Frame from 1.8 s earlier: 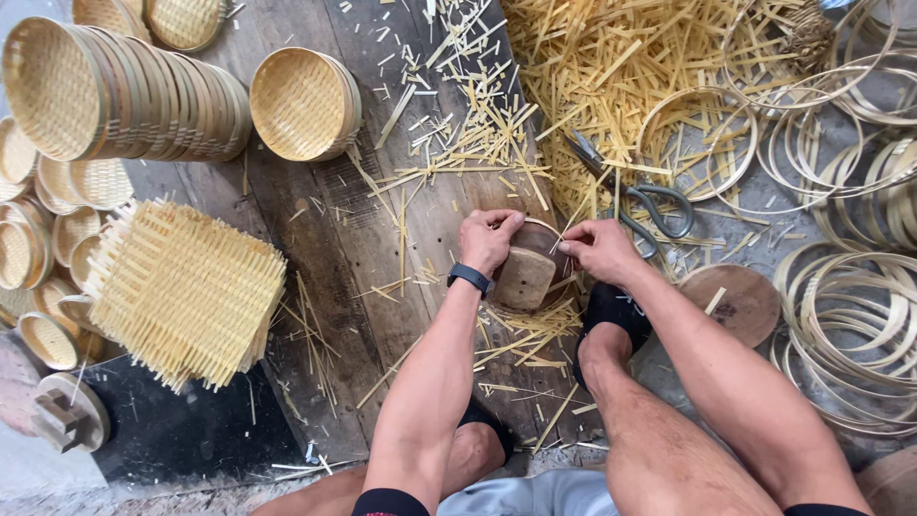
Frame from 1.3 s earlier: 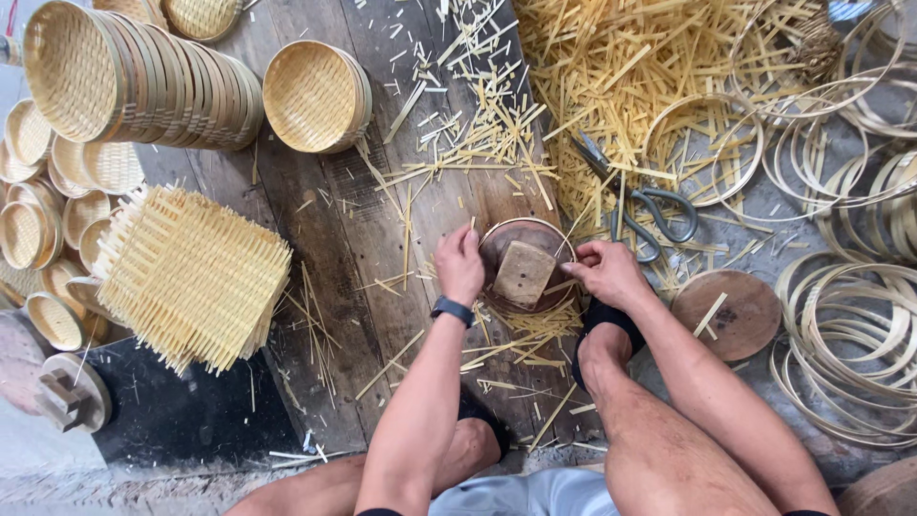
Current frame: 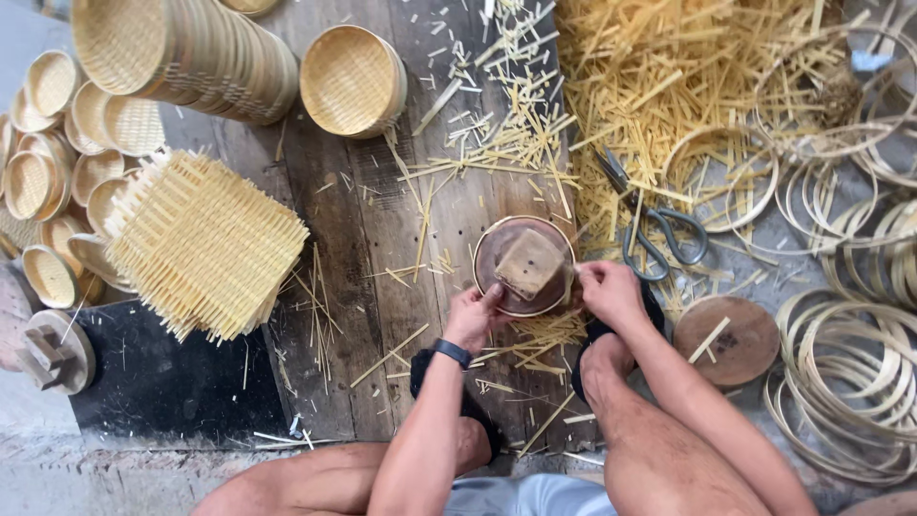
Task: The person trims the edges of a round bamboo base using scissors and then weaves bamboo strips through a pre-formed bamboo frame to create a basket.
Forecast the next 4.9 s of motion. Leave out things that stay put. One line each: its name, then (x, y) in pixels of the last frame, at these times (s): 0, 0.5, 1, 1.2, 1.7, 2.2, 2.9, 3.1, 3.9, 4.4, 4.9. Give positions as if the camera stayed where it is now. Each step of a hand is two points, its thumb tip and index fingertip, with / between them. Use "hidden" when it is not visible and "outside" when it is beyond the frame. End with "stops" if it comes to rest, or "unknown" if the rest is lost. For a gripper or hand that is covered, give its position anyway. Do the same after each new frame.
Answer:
round wooden mold with block handle: (526, 265) (551, 249) (596, 287) (585, 293) (601, 289) (602, 288) (522, 236) (527, 233) hidden hidden hidden
shallow round woven bamboo basket: (524, 265) (535, 237) (497, 235) (484, 228) (365, 98) (327, 82) (343, 95) stops
woven bamboo mat: (203, 244) (203, 244) (203, 244) (203, 244) (203, 244) (203, 244) (203, 244) (203, 244) (512, 260) (517, 243) (554, 257)
left hand: (495, 281)/(503, 280) (516, 261)/(517, 237) (460, 206)/(462, 213) (534, 264)/(509, 236) (388, 162)/(400, 140) (369, 132)/(372, 120) (481, 238)/(493, 240) (408, 237)/(384, 205) (523, 326)/(535, 302) (477, 256)/(466, 240) (445, 245)/(406, 227)
right hand: (573, 268)/(581, 265) (545, 266)/(564, 241) (638, 286)/(598, 273) (628, 297)/(594, 276) (644, 284)/(606, 270) (644, 283)/(615, 274) (577, 224)/(553, 237) (571, 253)/(567, 263) (577, 250)/(579, 237) (566, 248)/(578, 237) (771, 251)/(786, 237)

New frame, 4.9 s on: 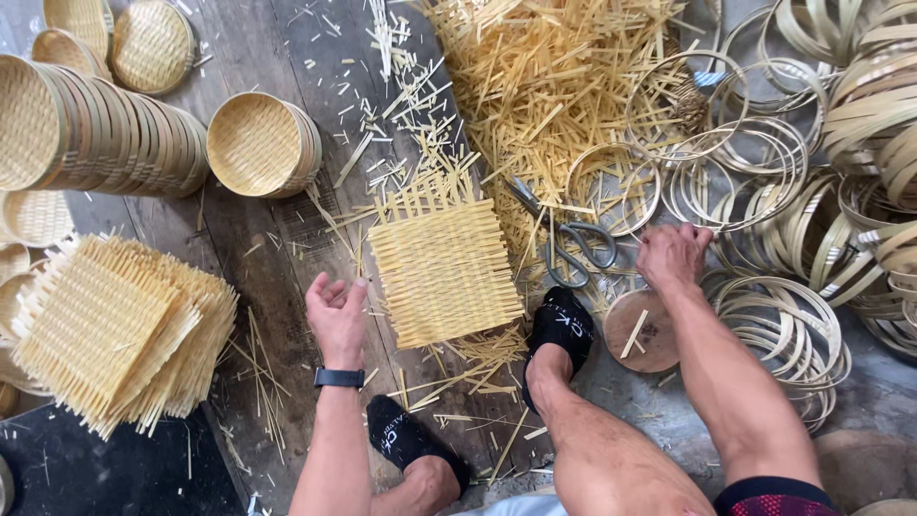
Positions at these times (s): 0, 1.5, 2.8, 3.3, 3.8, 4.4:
thin bamboo hoop: hidden (563, 483) (476, 384) (510, 356) (487, 332) (456, 233)
left hand: (364, 282)/(325, 272) (448, 339)/(485, 393) (384, 394)/(414, 419) (417, 313)/(441, 325) (407, 282)/(407, 309) (410, 238)/(405, 232)
right hand: (643, 245)/(651, 231) (506, 426)/(496, 410) (581, 364)/(540, 353) (583, 290)/(549, 313) (507, 254)/(522, 282) (494, 216)/(500, 204)

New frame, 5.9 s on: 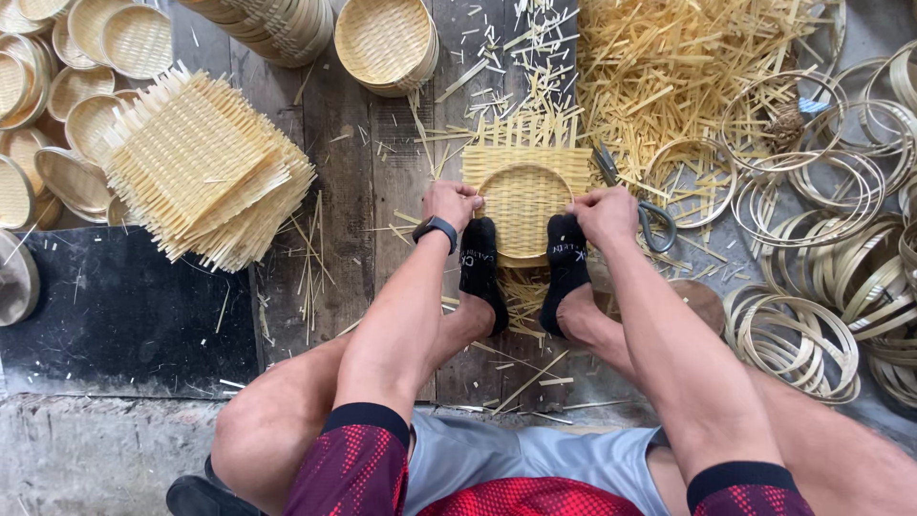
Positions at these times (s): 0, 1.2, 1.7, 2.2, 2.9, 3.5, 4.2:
woven bamboo mat: (524, 201) (558, 231) (548, 227) (547, 230) (531, 255) (510, 210) (510, 188)
thin bamboo hoop: (524, 212) (546, 231) (537, 229) (538, 233) (532, 256) hidden hidden
large scissors with gray-green handles: (630, 201) (630, 201) (630, 201) (630, 201) (630, 201) (630, 201) (621, 250)
left hand: (480, 200)/(473, 194) (554, 175)/(554, 175) (540, 178)/(538, 183) (545, 181)/(536, 192) (536, 198)/(531, 201) (517, 209)/(535, 213) (538, 222)/(490, 176)
right hand: (566, 209)/(579, 203) (573, 180)/(576, 188) (569, 178)/(567, 188) (569, 179)/(587, 186) (563, 201)/(565, 216) (702, 282)/(688, 284) (617, 296)/(627, 287)

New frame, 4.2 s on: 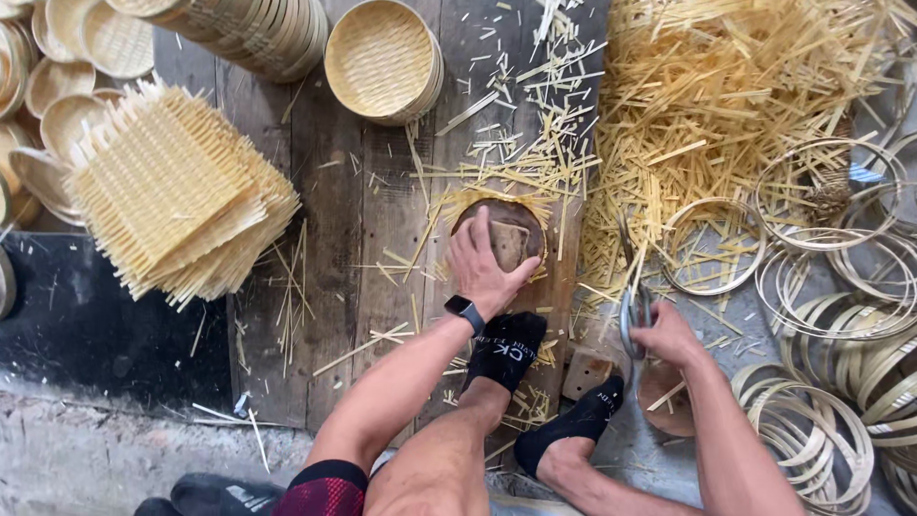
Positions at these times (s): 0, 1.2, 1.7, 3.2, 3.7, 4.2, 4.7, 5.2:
round wooden mold with block handle: (502, 239) (522, 244) (532, 245) (528, 246) stops
woven bamboo mat: (497, 229) (518, 237) (525, 238) (524, 242) stops
large scissors with gray-green handles: (633, 287) (608, 300) (602, 264) (594, 253) (594, 255) (595, 251) (605, 272) (616, 276)
left hand: (534, 259)/(483, 204) (547, 285)/(528, 228) (543, 283)/(518, 219) (547, 279)/(513, 213) (536, 283)/(516, 213) (531, 287)/(523, 217) (552, 279)/(515, 212) (533, 290)/(538, 222)
right hand: (624, 331)/(638, 321) (596, 320)/(634, 313) (602, 286)/(635, 287) (594, 279)/(633, 264) (601, 271)/(628, 267) (601, 278)/(635, 265) (600, 293)/(632, 284) (610, 303)/(642, 284)

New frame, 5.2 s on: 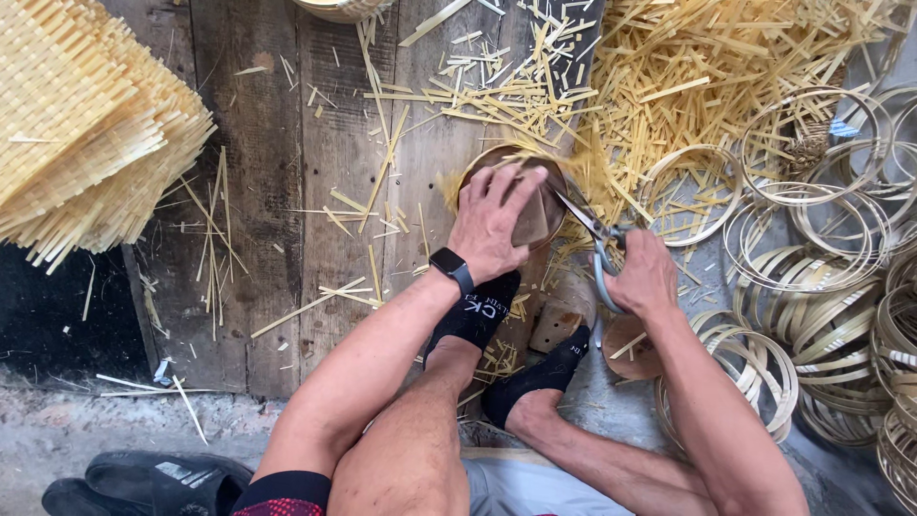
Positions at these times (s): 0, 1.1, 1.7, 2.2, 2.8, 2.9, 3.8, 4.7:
round wooden mold with block handle: (519, 199) (511, 201) (505, 201) (503, 200) (504, 208) (500, 207) (500, 241) (510, 225)
woven bamboo mat: (513, 193) (512, 194) (513, 194) (517, 194) (515, 204) (510, 203) (511, 235) (513, 225)
large scissors with gray-green handles: (602, 234) (590, 208) (607, 219) (590, 209) (584, 200) (586, 203) (608, 228) (608, 228)
left hand: (521, 246)/(540, 171) (516, 242)/(525, 164) (506, 235)/(520, 163) (531, 245)/(542, 175) (511, 255)/(548, 214) (499, 260)/(539, 220) (513, 187)/(510, 181) (473, 200)/(462, 191)
right hand: (592, 261)/(626, 243) (592, 235)/(620, 235) (596, 244)/(637, 225) (603, 231)/(624, 232) (583, 228)/(621, 210) (595, 226)/(621, 218) (542, 220)/(547, 210) (559, 232)/(561, 233)

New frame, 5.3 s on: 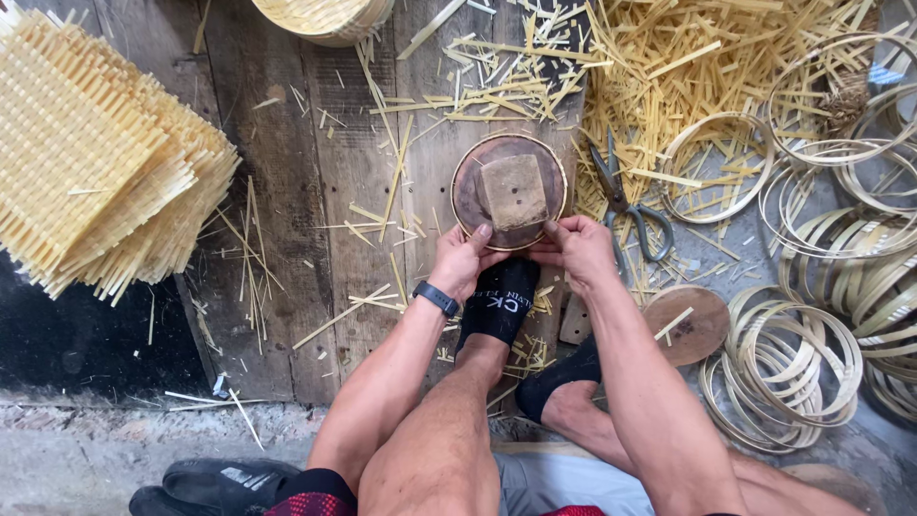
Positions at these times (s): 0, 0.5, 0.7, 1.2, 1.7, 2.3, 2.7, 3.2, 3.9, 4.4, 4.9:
round wooden mold with block handle: (510, 191) (525, 219) (527, 214) (591, 251) (583, 240) (562, 226) (510, 166) (509, 170) (509, 170) hidden hidden
woven bamboo mat: (509, 191) (512, 192) (523, 185) (464, 161) outside outside outside stops
thin bamboo hoop: (509, 191) (512, 192) (523, 185) (464, 161) outside outside outside stops
woven bamboo mat: (69, 139) (69, 139) (69, 139) (69, 139) (69, 139) (69, 139) (69, 139) (29, 106) outside (506, 163) (497, 170)
left hand: (486, 226)/(493, 219) (497, 220)/(495, 189) (501, 193)/(504, 172) (508, 195)/(479, 141) (368, 27)/(379, 3) (377, 7)/outside (455, 157)/(456, 134) (133, 189)/(63, 147) (6, 217)/outside (465, 217)/(439, 186) (442, 181)/(436, 169)
right hand: (548, 220)/(549, 225) (519, 222)/(539, 201) (524, 214)/(535, 203) (613, 255)/(595, 234) (596, 245)/(594, 220) (577, 231)/(580, 199) (575, 161)/(553, 145) (571, 213)/(566, 208) (592, 210)/(582, 207) (550, 183)/(556, 172) (546, 186)/(558, 174)

